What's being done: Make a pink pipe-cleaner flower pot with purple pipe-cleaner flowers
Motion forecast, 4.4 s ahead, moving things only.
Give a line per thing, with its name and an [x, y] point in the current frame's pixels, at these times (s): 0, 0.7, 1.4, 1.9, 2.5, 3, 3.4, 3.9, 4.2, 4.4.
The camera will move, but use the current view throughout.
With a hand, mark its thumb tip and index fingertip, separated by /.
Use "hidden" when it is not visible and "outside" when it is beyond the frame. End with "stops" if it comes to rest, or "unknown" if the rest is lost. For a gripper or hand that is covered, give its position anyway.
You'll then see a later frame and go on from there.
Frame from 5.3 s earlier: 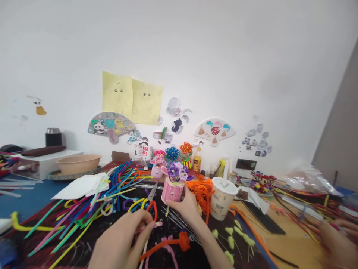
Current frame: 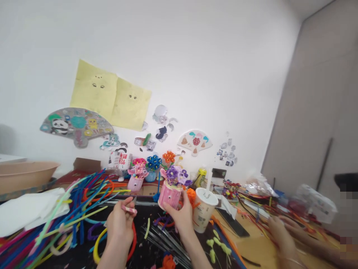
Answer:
pink pipe-cleaner pot with purple flowers: [172, 191] [179, 188] [160, 203] [158, 192] [150, 188] [152, 191] [155, 196] [140, 181] [143, 183] [143, 184]
small dark blue pipe-cleaner scrap: hidden hidden hidden hidden hidden [174, 251] [178, 229] [166, 248] [156, 266] outside
left hand: [124, 203]/[130, 200] [129, 192]/[136, 194] [144, 216]/[140, 201] [159, 207]/[151, 196] [156, 201]/[141, 198] [157, 207]/[146, 202] [155, 213]/[144, 199] [151, 191]/[137, 194] [152, 193]/[141, 196] [153, 193]/[141, 197]
right hand: [165, 204]/[178, 187] [174, 198]/[185, 185] [152, 223]/[162, 200] [163, 208]/[167, 188] [178, 259]/[174, 248] [175, 260]/[170, 252] [177, 233]/[178, 230] [164, 212]/[163, 211] [159, 268]/[154, 255] outside/[153, 266]

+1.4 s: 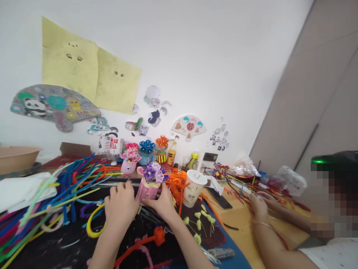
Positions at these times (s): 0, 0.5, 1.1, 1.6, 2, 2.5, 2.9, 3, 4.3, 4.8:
pink pipe-cleaner pot with purple flowers: [150, 185] [148, 175] [140, 172] [143, 175] [146, 179] [129, 165] [132, 167] [132, 167] [150, 178] [147, 185]
small dark blue pipe-cleaner scrap: hidden hidden hidden [163, 225] [166, 207] [155, 223] [145, 237] [143, 241] [153, 225] hidden
left hand: [134, 197]/[131, 184] [150, 188]/[141, 179] [146, 184]/[132, 181] [148, 189]/[137, 184] [145, 194]/[135, 182] [140, 174]/[126, 178] [142, 176]/[130, 180] [142, 177]/[131, 180] [151, 190]/[141, 185] [152, 197]/[137, 193]
right hand: [142, 203]/[152, 182] [152, 190]/[157, 171] [166, 231]/[162, 222] [163, 231]/[159, 226] [165, 210]/[167, 207] [153, 193]/[153, 192] [148, 239]/[144, 229] [145, 247]/[143, 237] [155, 236]/[153, 226] [160, 210]/[157, 209]

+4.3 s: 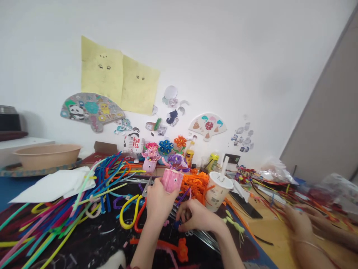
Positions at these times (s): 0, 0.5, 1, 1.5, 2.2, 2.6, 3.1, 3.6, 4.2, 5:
pink pipe-cleaner pot with purple flowers: [173, 176] [169, 183] [171, 188] stops
left hand: [175, 189]/[164, 182] [175, 195]/[160, 190] [171, 206]/[163, 194] [157, 201]/[158, 192] [153, 193]/[153, 198] [122, 214]/[123, 217] [90, 211]/[94, 214] [92, 209]/[93, 215] [178, 203]/[168, 213] [181, 197]/[176, 207]
right hand: [181, 234]/[178, 224] [184, 209]/[181, 208] [186, 208]/[181, 206] [183, 201]/[182, 200] [178, 206]/[181, 204] [174, 209]/[174, 195] [174, 207]/[174, 193] [170, 210]/[171, 190] [185, 199]/[181, 210] [181, 202]/[179, 205]

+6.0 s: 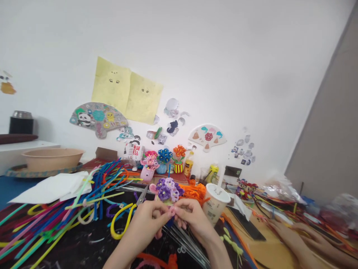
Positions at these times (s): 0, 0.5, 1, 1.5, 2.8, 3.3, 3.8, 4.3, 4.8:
small pink pipe-cleaner piece: [172, 211] [175, 213] [175, 209] [171, 210] [182, 193] [182, 195] [182, 197] [180, 198] [179, 198]
left hand: [175, 212]/[170, 224] [177, 212]/[173, 222] [179, 207]/[175, 216] [171, 206]/[168, 216] [171, 211]/[162, 200] [172, 212]/[163, 200] [173, 213]/[164, 202] stops
right hand: [173, 209]/[172, 214] [176, 211]/[176, 213] [177, 210]/[177, 210] [174, 209]/[172, 211] [181, 197]/[181, 199] unknown

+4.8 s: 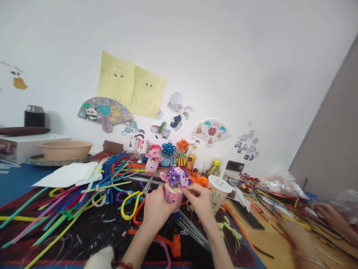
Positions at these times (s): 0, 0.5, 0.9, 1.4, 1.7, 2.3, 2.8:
right hand: [183, 189]/[183, 193] [183, 189]/[184, 192] [180, 196]/[183, 191] [181, 189]/[183, 192] [181, 188]/[184, 195] [180, 189]/[188, 202] [185, 188]/[185, 191]

